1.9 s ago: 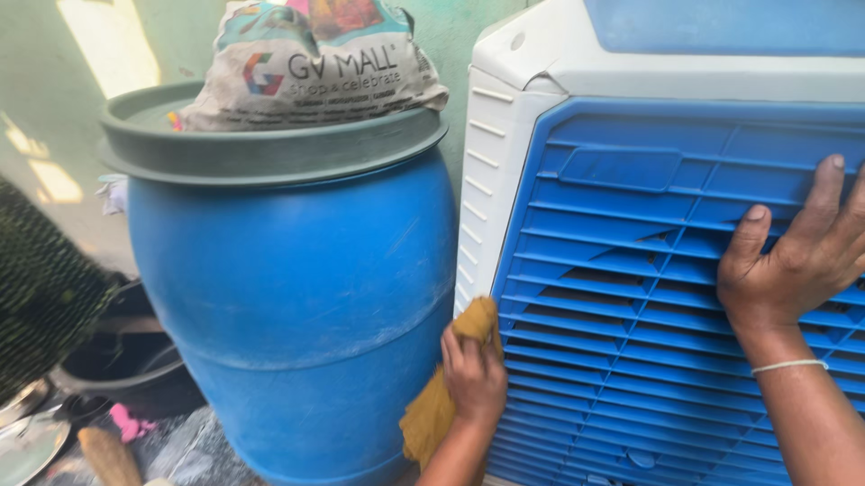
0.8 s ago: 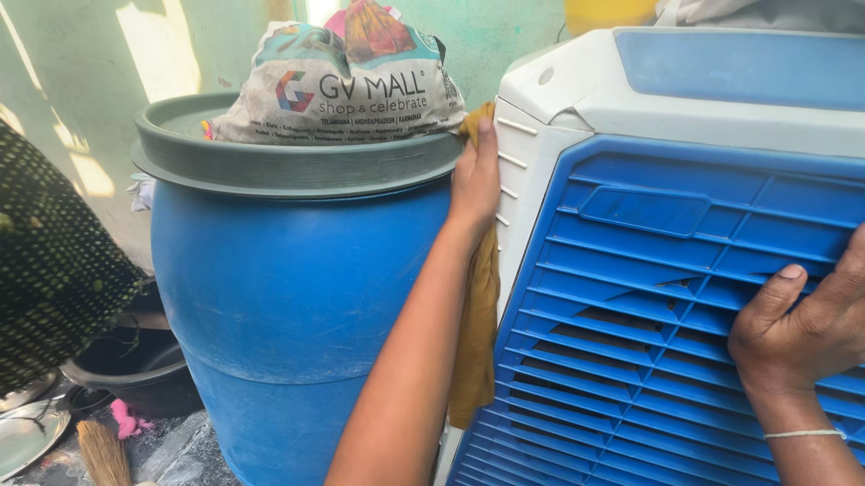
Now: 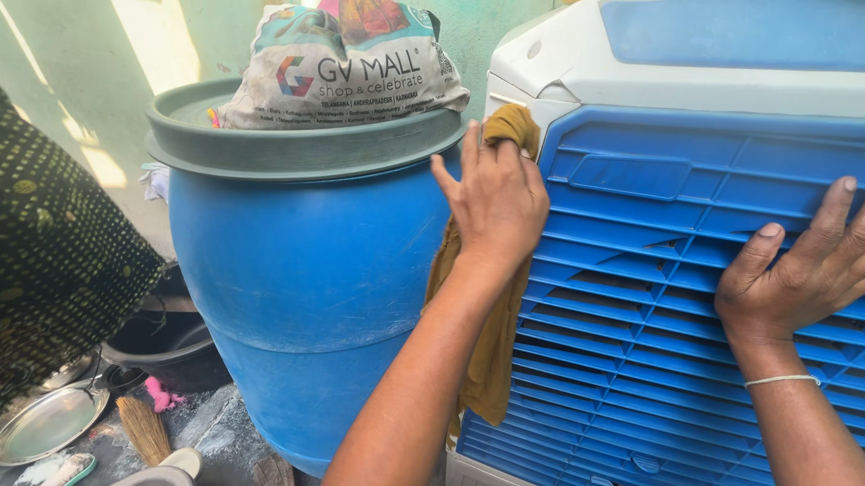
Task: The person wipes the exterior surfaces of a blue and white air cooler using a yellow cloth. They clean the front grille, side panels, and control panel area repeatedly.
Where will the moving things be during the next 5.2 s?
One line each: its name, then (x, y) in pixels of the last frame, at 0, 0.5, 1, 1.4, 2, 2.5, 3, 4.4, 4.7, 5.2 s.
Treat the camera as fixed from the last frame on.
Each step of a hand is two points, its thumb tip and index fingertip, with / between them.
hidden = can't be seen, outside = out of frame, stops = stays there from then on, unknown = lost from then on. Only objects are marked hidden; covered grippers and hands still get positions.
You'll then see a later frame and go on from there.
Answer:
yellow cloth: (493, 311) (479, 279) (517, 281) (472, 359) (530, 316) (504, 371) (540, 286) (481, 250) (465, 401) (472, 212)
left hand: (526, 157)/(513, 152) (563, 212)/(548, 199) (570, 85)/(488, 85) (482, 215)/(496, 227) (613, 125)/(588, 142) (543, 250)/(526, 219) (566, 84)/(541, 76) (494, 130)/(497, 109) (465, 299)/(468, 294) (596, 135)/(574, 107)
right hand: (775, 233)/(841, 192) (780, 250)/(846, 210) (776, 240)/(785, 237) (780, 254)/(842, 220) (787, 249)/(862, 201) (783, 249)/(846, 203) (788, 252)/(855, 206) (780, 252)/(845, 208) (780, 259)/(846, 213) (784, 253)/(848, 212)

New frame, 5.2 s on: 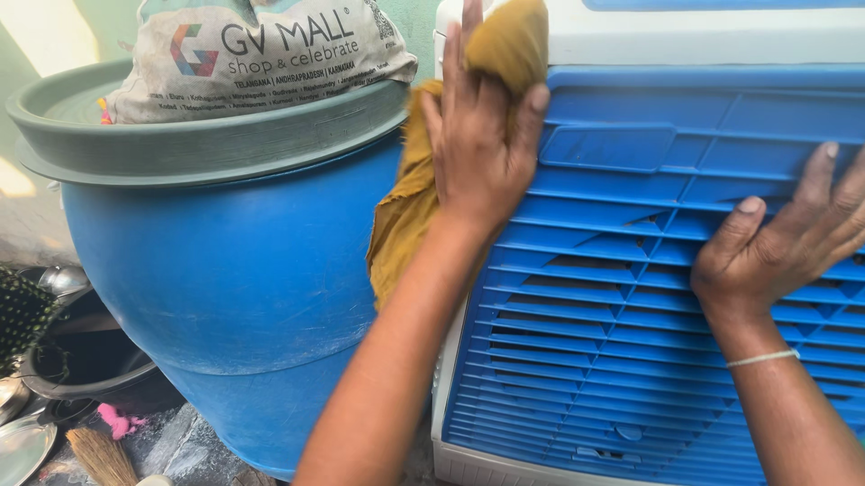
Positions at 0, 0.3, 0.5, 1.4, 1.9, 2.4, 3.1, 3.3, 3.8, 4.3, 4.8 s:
yellow cloth: (412, 196) (422, 331) (445, 382) (471, 381) (510, 277) (523, 335) (599, 342) (534, 348) (631, 353) (454, 284) (481, 375)
left hand: (545, 88)/(517, 55) (488, 275)/(470, 236) (476, 352)/(451, 313) (494, 304)/(471, 263) (758, 241)/(752, 151) (530, 209)/(550, 156) (609, 228)/(653, 182) (568, 230)/(572, 162) (724, 250)/(775, 215) (520, 101)/(484, 38) (483, 291)/(463, 251)
right hand: (757, 205)/(824, 152) (754, 203)/(818, 153) (753, 207)/(813, 151) (752, 203)/(813, 151) (768, 206)/(836, 153) (736, 244)/(803, 184) (787, 270)/outside (793, 270)/outside (786, 269)/outside (777, 269)/outside (761, 265)/(854, 225)

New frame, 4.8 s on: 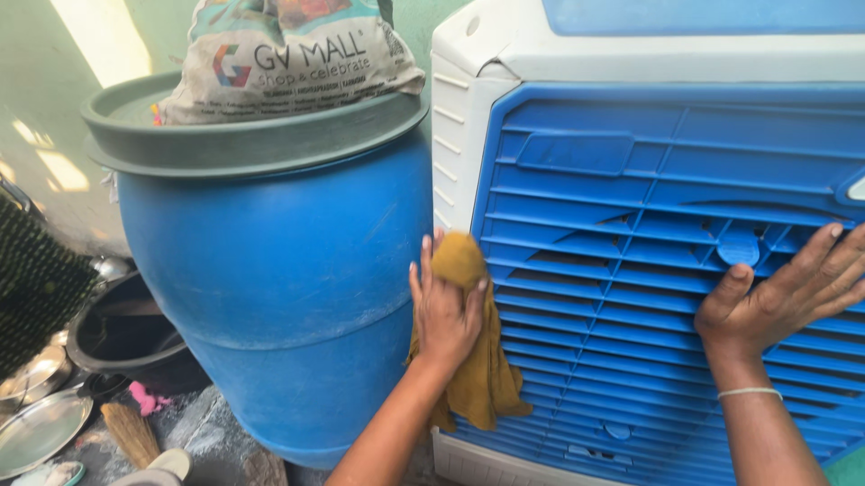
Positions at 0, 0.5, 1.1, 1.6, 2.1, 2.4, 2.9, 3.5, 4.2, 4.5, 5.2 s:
yellow cloth: (476, 358) (468, 269) (472, 296) (451, 427) outside (808, 450) (665, 328) (665, 323) (699, 326) (642, 335) (736, 387)
left hand: (481, 281)/(464, 244) (488, 105)/(450, 77) (437, 147)/(453, 148) (456, 361)/(447, 368) (700, 455)/(660, 415) (582, 178)/(578, 95) (537, 181)/(520, 118) (541, 184)/(470, 128) (534, 181)/(475, 126) stops
right hand: (742, 264)/(833, 228) (746, 266)/(837, 227) (739, 271)/(817, 234) (756, 272)/(848, 233) (687, 421)/(717, 362) (847, 245)/outside (508, 169)/(539, 139) (604, 153)/(643, 132) (641, 168)/(670, 148) (761, 200)/(792, 161) outside

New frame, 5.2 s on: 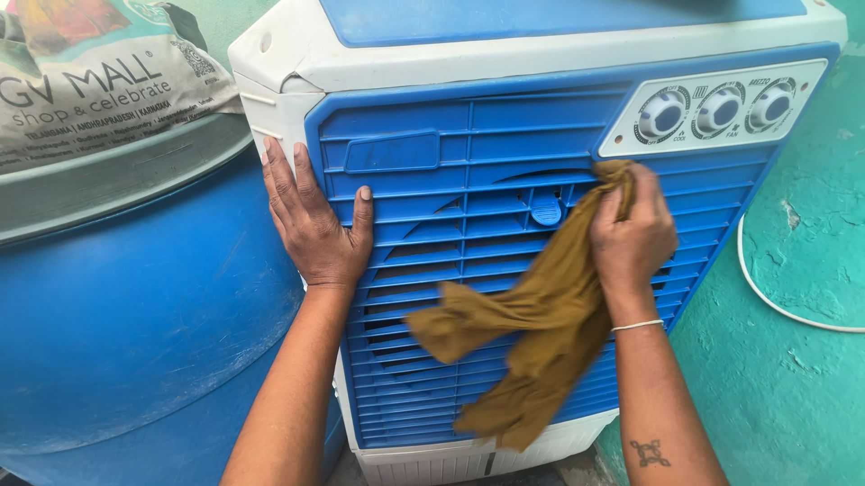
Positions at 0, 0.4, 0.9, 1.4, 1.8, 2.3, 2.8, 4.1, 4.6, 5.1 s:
yellow cloth: (554, 311) (496, 309) (507, 308) (501, 320) (396, 318) (606, 295) (639, 297) (662, 291) (661, 270) (648, 301)
left hand: (365, 189)/(298, 149) (369, 194)/(305, 157) (362, 208)/(307, 172) (351, 208)/(310, 172) (339, 213)/(309, 176) (330, 214)/(301, 177) (419, 211)/(398, 165) (541, 205)/(534, 153) stops
right hand: (612, 183)/(624, 164) (484, 208)/(491, 193) (505, 197)/(514, 179) (514, 183)/(528, 172) (403, 209)/(400, 179) (570, 183)/(581, 173) (705, 167)/(721, 148) (689, 176)/(699, 167) (658, 205)/(669, 182) (658, 213)/(672, 192)

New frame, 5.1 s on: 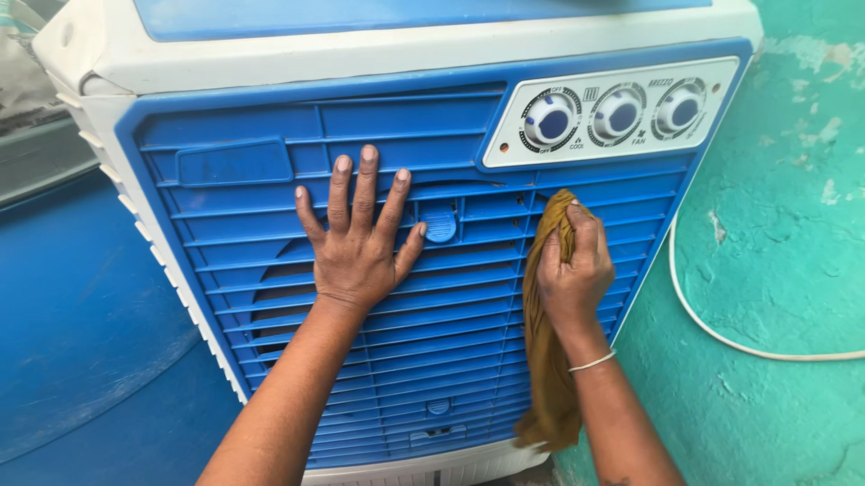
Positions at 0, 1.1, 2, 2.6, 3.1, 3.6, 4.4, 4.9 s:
yellow cloth: (545, 331) (579, 332) (570, 340) (550, 357) (599, 286) (549, 307) (564, 314) (586, 320)
left hand: (426, 224)/(409, 170) (424, 228)/(411, 171) (424, 227)/(411, 173) (426, 227)/(413, 173) (430, 223)/(414, 174) (430, 225)/(416, 174) (425, 286)/(419, 171) (384, 238)/(434, 179)
right hand: (559, 233)/(571, 210) (645, 232)/(659, 212) (644, 242)/(657, 232) (598, 274)/(611, 256) (705, 174)/(718, 177) (584, 194)/(595, 171) (609, 180)/(614, 159) (656, 193)/(664, 164)

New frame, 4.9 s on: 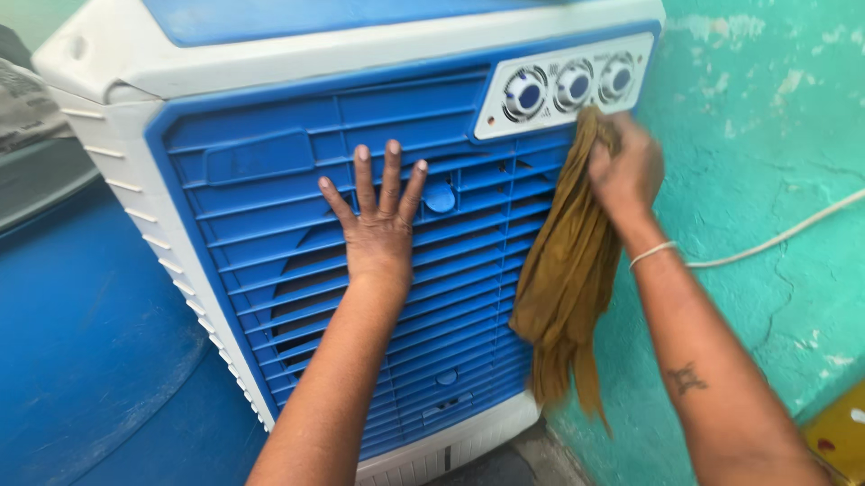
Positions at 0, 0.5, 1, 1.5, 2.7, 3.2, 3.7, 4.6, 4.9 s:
yellow cloth: (568, 263) (592, 211) (643, 204) (527, 192) (252, 309) (513, 192) (414, 272) (394, 288) (453, 290)
left hand: (384, 224)/(425, 161) (386, 241)/(420, 160) (394, 241)/(427, 162) (405, 245)/(393, 151) (273, 212)/(101, 171) (276, 211)/(109, 165) stops
right hand: (603, 147)/(605, 123) (625, 115)/(645, 66) (685, 33)/(675, 5) (545, 44)/(537, 23) (177, 124)/(145, 100) (516, 82)/(533, 53) (439, 111)/(440, 99) (343, 156)/(348, 126) (451, 153)/(453, 128)

